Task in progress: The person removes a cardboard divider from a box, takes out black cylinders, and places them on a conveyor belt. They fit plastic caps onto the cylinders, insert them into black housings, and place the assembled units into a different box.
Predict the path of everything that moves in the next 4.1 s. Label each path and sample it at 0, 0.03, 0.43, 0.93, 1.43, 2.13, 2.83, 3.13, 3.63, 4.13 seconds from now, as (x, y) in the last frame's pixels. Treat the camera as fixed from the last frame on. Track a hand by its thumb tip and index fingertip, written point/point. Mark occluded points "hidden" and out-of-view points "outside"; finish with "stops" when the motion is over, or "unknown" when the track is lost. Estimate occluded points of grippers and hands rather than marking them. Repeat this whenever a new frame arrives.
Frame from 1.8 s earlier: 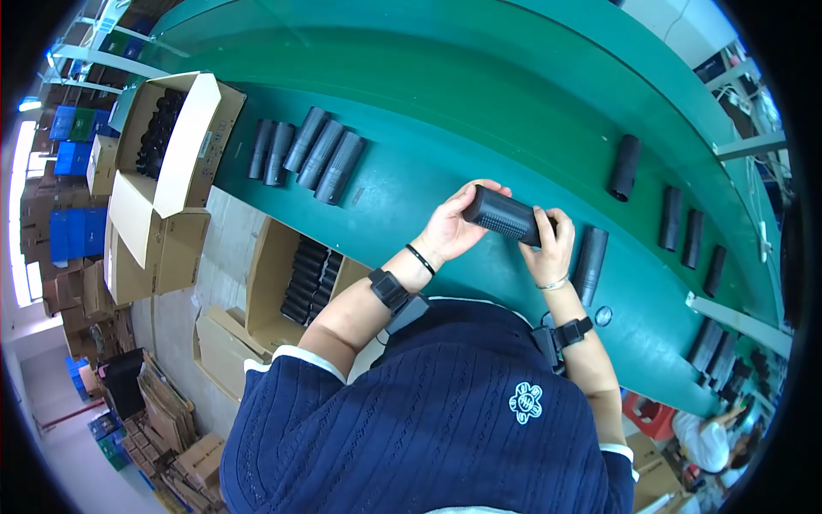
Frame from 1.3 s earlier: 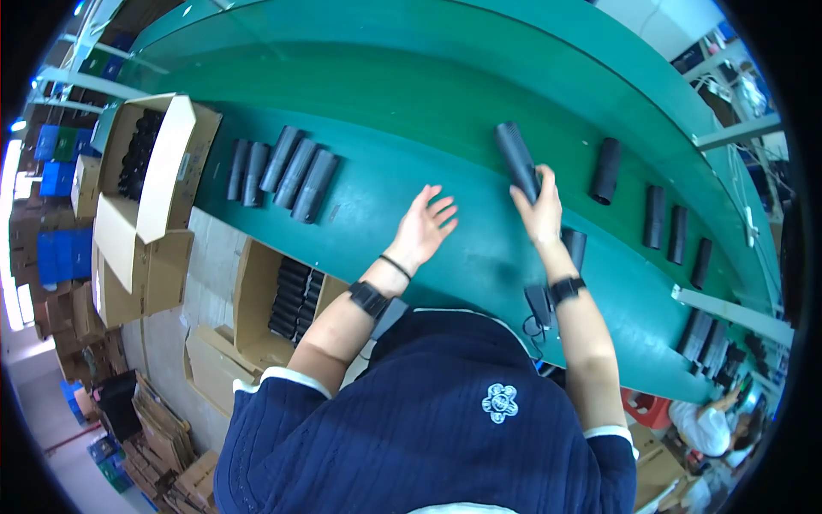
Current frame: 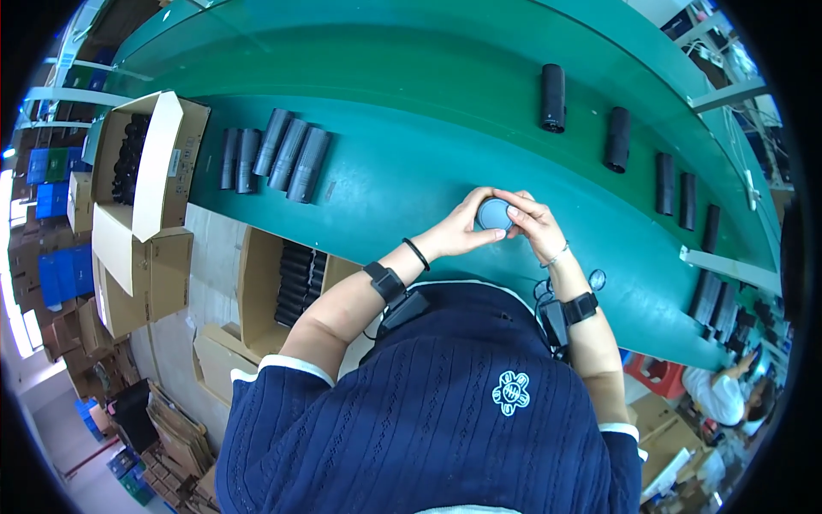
black plastic cylinder: (496, 216) (497, 216) (491, 213) (506, 125) (538, 102) stops
black housing with ring collar: hidden hidden hidden hidden hidden (576, 453) (576, 453) (584, 443) (547, 343) (488, 225)
left hand: (504, 241)/(501, 194) (504, 239)/(502, 193) (469, 187)/(481, 168) (403, 169)/(418, 162) (397, 197)/(405, 197) (517, 319)/(515, 322) (512, 369)/(512, 371) (561, 404)/(569, 398) (541, 369)/(571, 322) (491, 241)/(496, 195)
right hand: (513, 210)/(501, 193) (512, 209)/(500, 194) (503, 222)/(499, 186) (501, 154)/(522, 126) (509, 130)/(521, 116) (537, 434)/(535, 432) (556, 445)/(559, 441) (567, 465)/(588, 460) (576, 401)/(610, 381) (479, 286)/(512, 259)

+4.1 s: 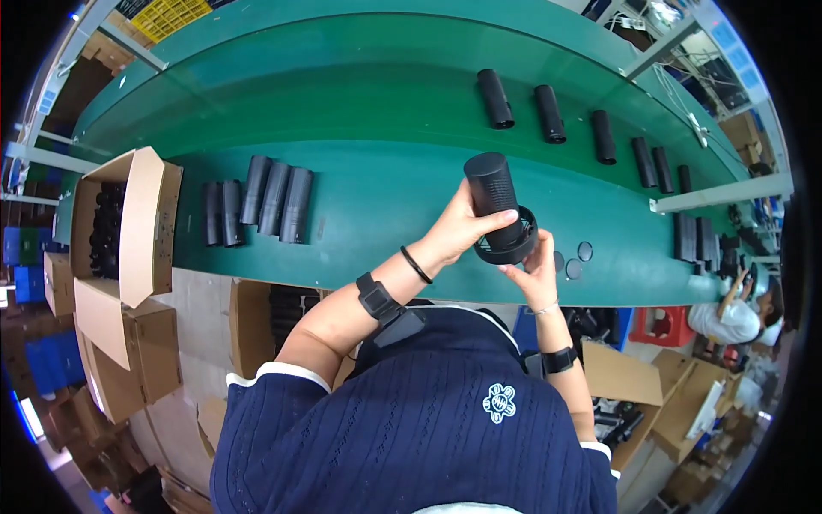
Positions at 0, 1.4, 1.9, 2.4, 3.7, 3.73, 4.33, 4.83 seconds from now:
black housing with ring collar: (498, 209) (505, 219) (503, 214) (500, 217) (483, 152) (479, 146) (472, 95) (515, 113)
left hand: (512, 214)/(502, 178) (498, 181)/(496, 193) (500, 180)/(504, 197) (504, 180)/(504, 199) (493, 158)/(473, 140) (490, 148)/(468, 132) (476, 115)/(446, 94) (548, 296)/(545, 296)
right hand: (502, 268)/(524, 236) (514, 230)/(518, 208) (515, 235)/(506, 211) (516, 241)/(496, 219) (541, 232)/(551, 208) (545, 235)/(551, 215) (550, 346)/(552, 340) (558, 436)/(557, 435)

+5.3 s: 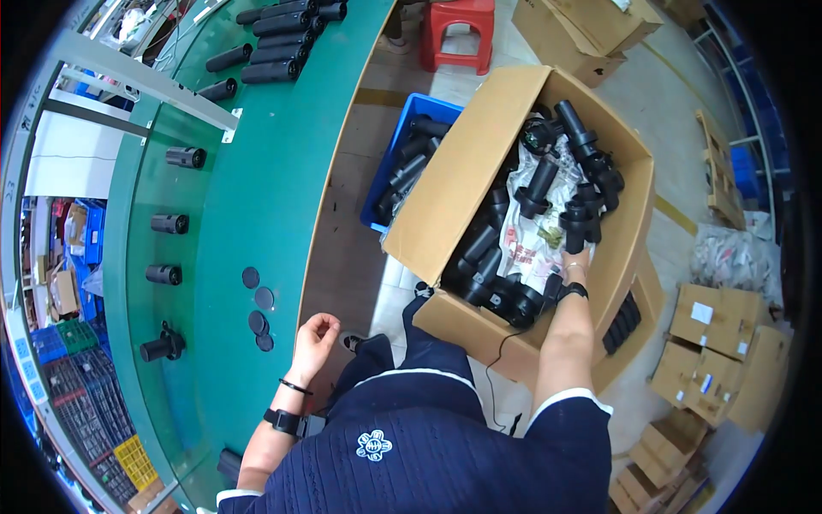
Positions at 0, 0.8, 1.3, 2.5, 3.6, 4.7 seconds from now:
black housing with ring collar: (577, 227) (507, 309) (377, 298) (265, 362) (202, 400) (218, 380)
black housing with ring collar: (537, 189) (537, 189) (535, 181) (272, 217) (230, 229) (230, 229)
black housing with ring collar: hidden hidden hidden (306, 260) (239, 179) (197, 246)
left hand: (337, 326)/(337, 325) (495, 332)/(504, 278) (398, 306)/(377, 277) (267, 355)/(257, 343) (193, 401)/(193, 392) (207, 387)/(230, 378)
right hand: (562, 250)/(580, 247) (508, 318)/(505, 289) (525, 204)/(522, 181) (298, 215)/(293, 197) (271, 143)/(258, 147) (223, 381)/(207, 370)

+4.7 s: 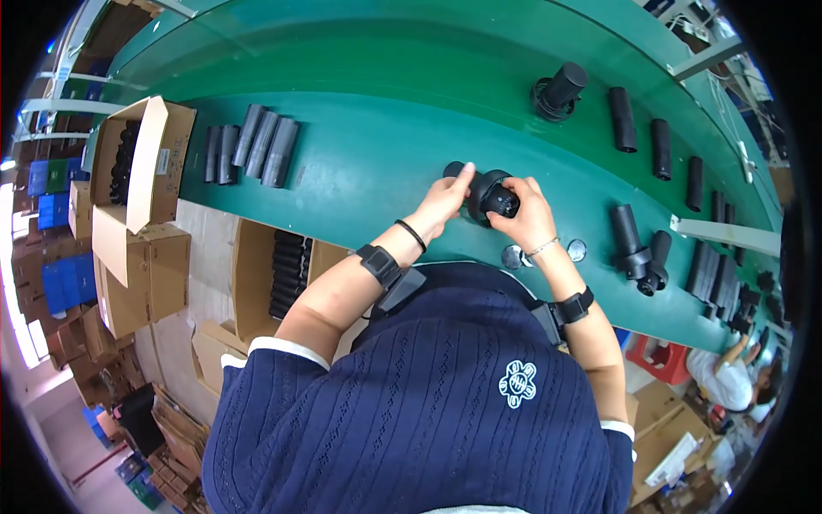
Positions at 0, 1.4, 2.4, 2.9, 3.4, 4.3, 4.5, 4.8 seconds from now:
left hand: (469, 165)/(469, 191) (474, 173)/(473, 181) (491, 158)/(484, 176) (464, 160)/(466, 177) (474, 170)/(476, 183) (466, 158)/(473, 175) (470, 154)/(478, 176) (470, 143)/(482, 171)
right hand: (496, 216)/(507, 186) (482, 213)/(489, 182) (493, 212)/(471, 189) (492, 194)/(499, 172) (483, 205)/(494, 175) (497, 178)/(501, 185) (500, 178)/(504, 186) (489, 195)/(511, 177)

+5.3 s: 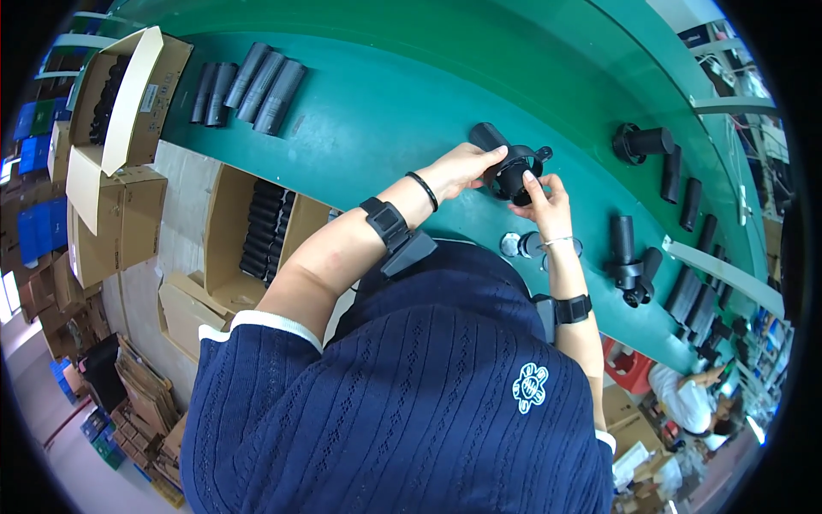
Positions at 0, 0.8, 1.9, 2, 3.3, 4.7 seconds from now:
black housing with ring collar: (509, 166) (509, 160) (508, 159) (508, 158) (601, 98) (621, 124)
black housing with ring collar: (623, 256) (623, 256) (623, 256) (623, 256) (623, 256) (498, 182)
left hand: (505, 148)/(503, 167) (506, 140)/(507, 153) (501, 140)/(498, 156) (502, 139)/(498, 155) (590, 102)/(574, 64) (500, 159)/(486, 177)
right hand: (528, 174)/(533, 185) (509, 187)/(522, 158) (537, 165)/(520, 173) (537, 166)/(518, 174) (617, 296)/(628, 292) (512, 210)/(527, 179)

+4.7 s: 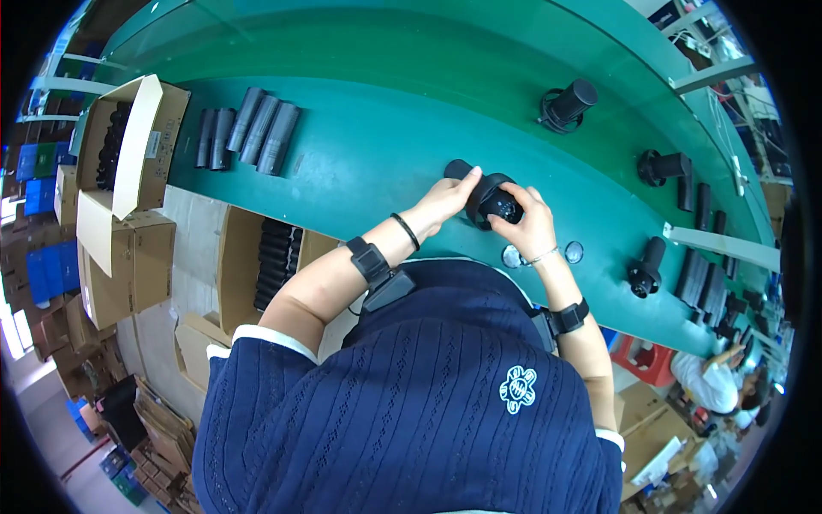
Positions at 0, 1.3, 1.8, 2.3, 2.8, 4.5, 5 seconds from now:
left hand: (480, 173)/(472, 193) (487, 168)/(485, 179) (492, 165)/(485, 177) (492, 164)/(488, 178) (492, 165)/(489, 175) (497, 164)/(487, 175) (487, 164)/(468, 189)
right hand: (498, 219)/(508, 188) (484, 218)/(495, 186) (493, 222)/(472, 202) (489, 220)/(470, 199) (491, 219)/(472, 198) (495, 201)/(497, 180) (488, 204)/(493, 179)

